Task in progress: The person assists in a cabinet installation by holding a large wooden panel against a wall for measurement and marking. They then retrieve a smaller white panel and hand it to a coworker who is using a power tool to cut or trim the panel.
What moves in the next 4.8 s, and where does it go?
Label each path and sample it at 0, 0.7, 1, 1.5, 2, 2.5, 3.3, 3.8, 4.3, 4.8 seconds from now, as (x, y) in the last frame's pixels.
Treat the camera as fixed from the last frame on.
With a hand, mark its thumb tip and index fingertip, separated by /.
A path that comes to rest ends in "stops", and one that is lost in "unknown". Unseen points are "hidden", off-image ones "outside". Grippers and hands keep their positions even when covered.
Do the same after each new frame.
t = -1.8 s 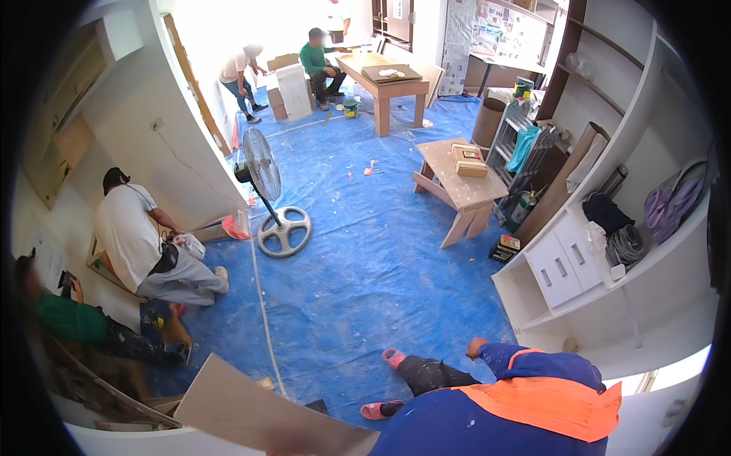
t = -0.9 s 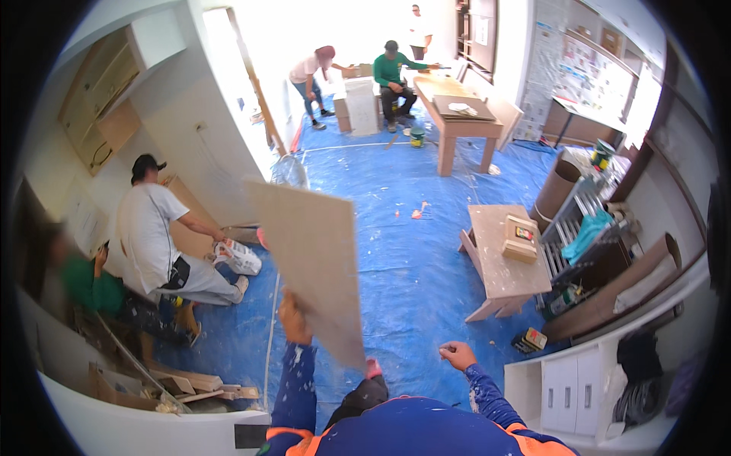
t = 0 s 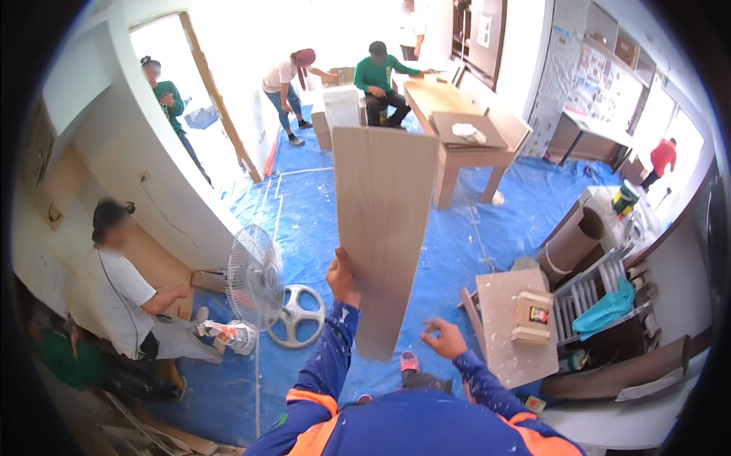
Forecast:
long wooden panel: (383, 234) (326, 151) (313, 158) (301, 173) (318, 141) (352, 140) (377, 157) (373, 160) (362, 161) (349, 160)
metal pedestal fan: (258, 280) (258, 280) (258, 280) (258, 280) (258, 280) (258, 280) (252, 285) (236, 300) (239, 324) (234, 343)
left hand: (336, 246)/(350, 251) (288, 179)/(302, 181) (285, 173)/(299, 170) (288, 184)/(301, 182) (286, 170)/(297, 169) (228, 225)/(232, 226) (233, 276)/(235, 283) (217, 296)/(218, 303) (220, 320)/(219, 328) (212, 341)/(211, 348)
right hand: (421, 334)/(425, 320) (385, 251)/(388, 249) (384, 218)/(386, 218) (384, 195)/(385, 195) (342, 199)/(342, 196) (353, 218)/(355, 218) (379, 238)/(382, 238) (368, 241)/(372, 241) (358, 238)/(362, 237) (354, 238)/(358, 238)

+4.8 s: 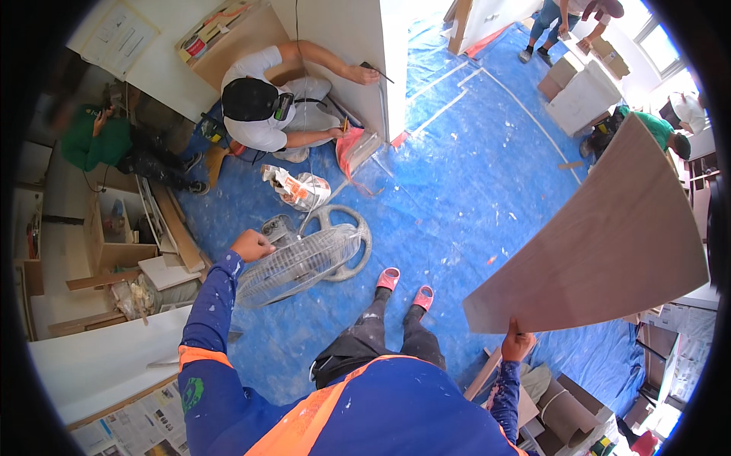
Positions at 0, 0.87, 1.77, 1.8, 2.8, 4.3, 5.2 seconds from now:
long wooden panel: (600, 251) (583, 220) (545, 150) (541, 142) (493, 90) (494, 93) (491, 87)
left hand: (272, 248)/(265, 253) (260, 245)/(255, 246) (446, 304)/(442, 304) (446, 301)/(443, 302) (411, 192)/(399, 182) (406, 183)/(390, 175) (407, 183)/(390, 174)
right hand: (514, 319)/(516, 319) (531, 303)/(532, 302) (527, 227)/(528, 227) (526, 222)/(527, 222) (491, 119)/(495, 121) (493, 120)/(495, 120) (491, 116)/(493, 116)

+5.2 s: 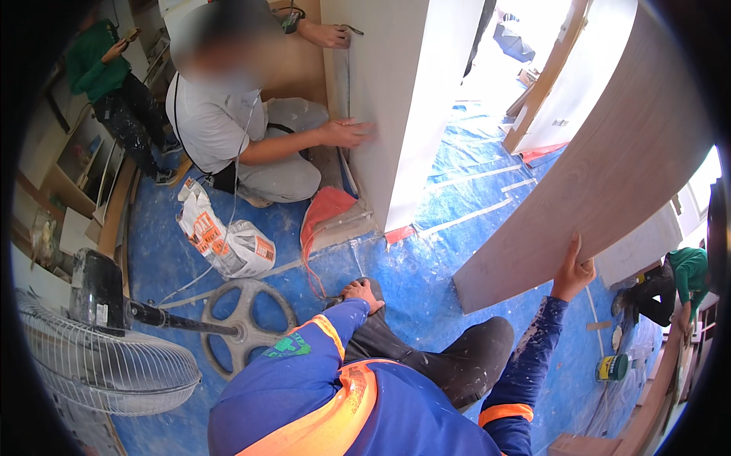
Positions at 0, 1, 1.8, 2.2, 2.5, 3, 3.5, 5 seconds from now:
long wooden panel: (594, 177) (587, 171) (586, 170) (584, 168) (581, 166) stops
right hand: (578, 235)/(578, 235) (576, 228)/(577, 230) (577, 224)/(577, 228) (577, 223)/(577, 226) (576, 220)/(576, 223) (575, 218)/(576, 222) (576, 218)/(576, 221) (559, 212)/(562, 239)

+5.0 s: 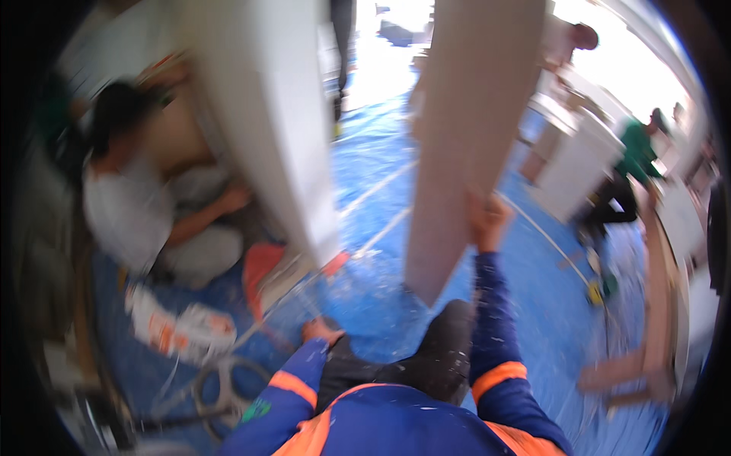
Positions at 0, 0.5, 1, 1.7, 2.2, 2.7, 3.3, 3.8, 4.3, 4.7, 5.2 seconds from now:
right hand: (468, 189)/(482, 212) (474, 180)/(477, 180) (477, 184)/(480, 185) stops

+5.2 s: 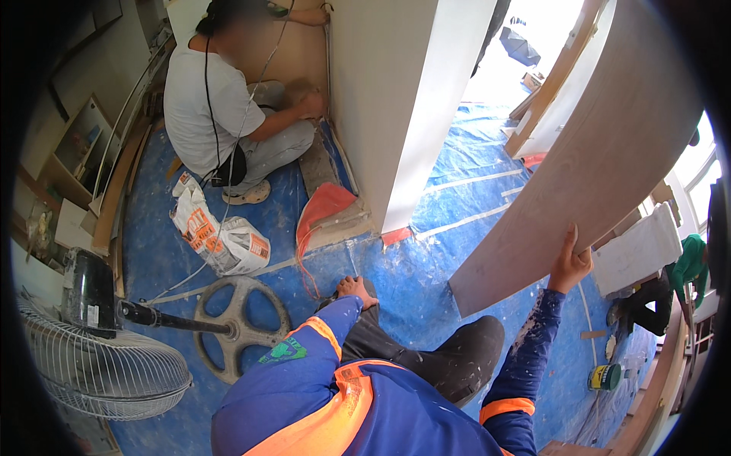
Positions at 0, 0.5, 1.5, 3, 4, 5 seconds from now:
long wooden panel: (587, 165) (586, 165) (596, 163) (593, 162) (652, 219) (499, 204)
left hand: (376, 300)/(357, 279) (375, 300)/(357, 278) (376, 300)/(357, 278) (376, 301)/(357, 280) (469, 303)/(471, 287) (475, 322)/(494, 337)
right hand: (574, 225)/(574, 228) (571, 226)/(571, 231) (571, 229)/(571, 234) (571, 230)/(569, 239) (587, 384)/(584, 402) (530, 363)/(535, 374)

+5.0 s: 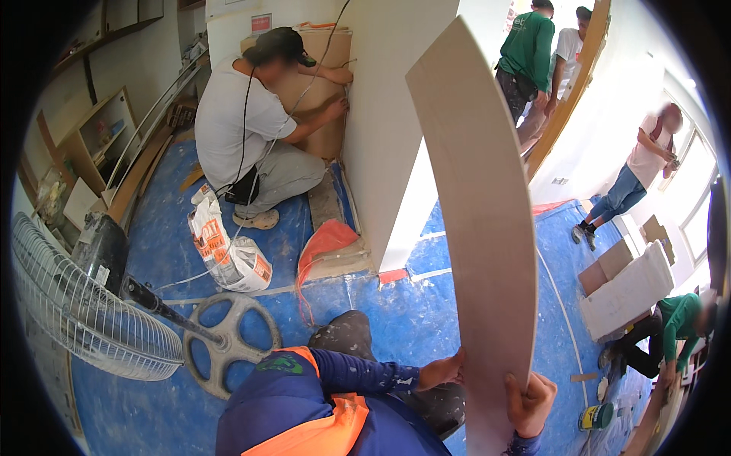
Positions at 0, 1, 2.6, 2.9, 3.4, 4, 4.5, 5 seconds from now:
long wooden panel: (485, 239) (417, 289) (393, 301) (390, 292) (388, 266) (388, 234) (389, 219) (392, 216)
left hand: (461, 349)/(480, 366) (425, 342)/(443, 351) (372, 268)/(397, 294) (367, 247)/(392, 273) (360, 205)/(383, 227) (364, 179)/(377, 193) (370, 173)/(368, 181) (390, 199)/(376, 194)
right hand: (512, 377)/(517, 388) (445, 351)/(462, 359) outside outside (465, 444)/(469, 448) (452, 380)/(456, 381) (448, 336)/(451, 338) (447, 318)/(452, 324)

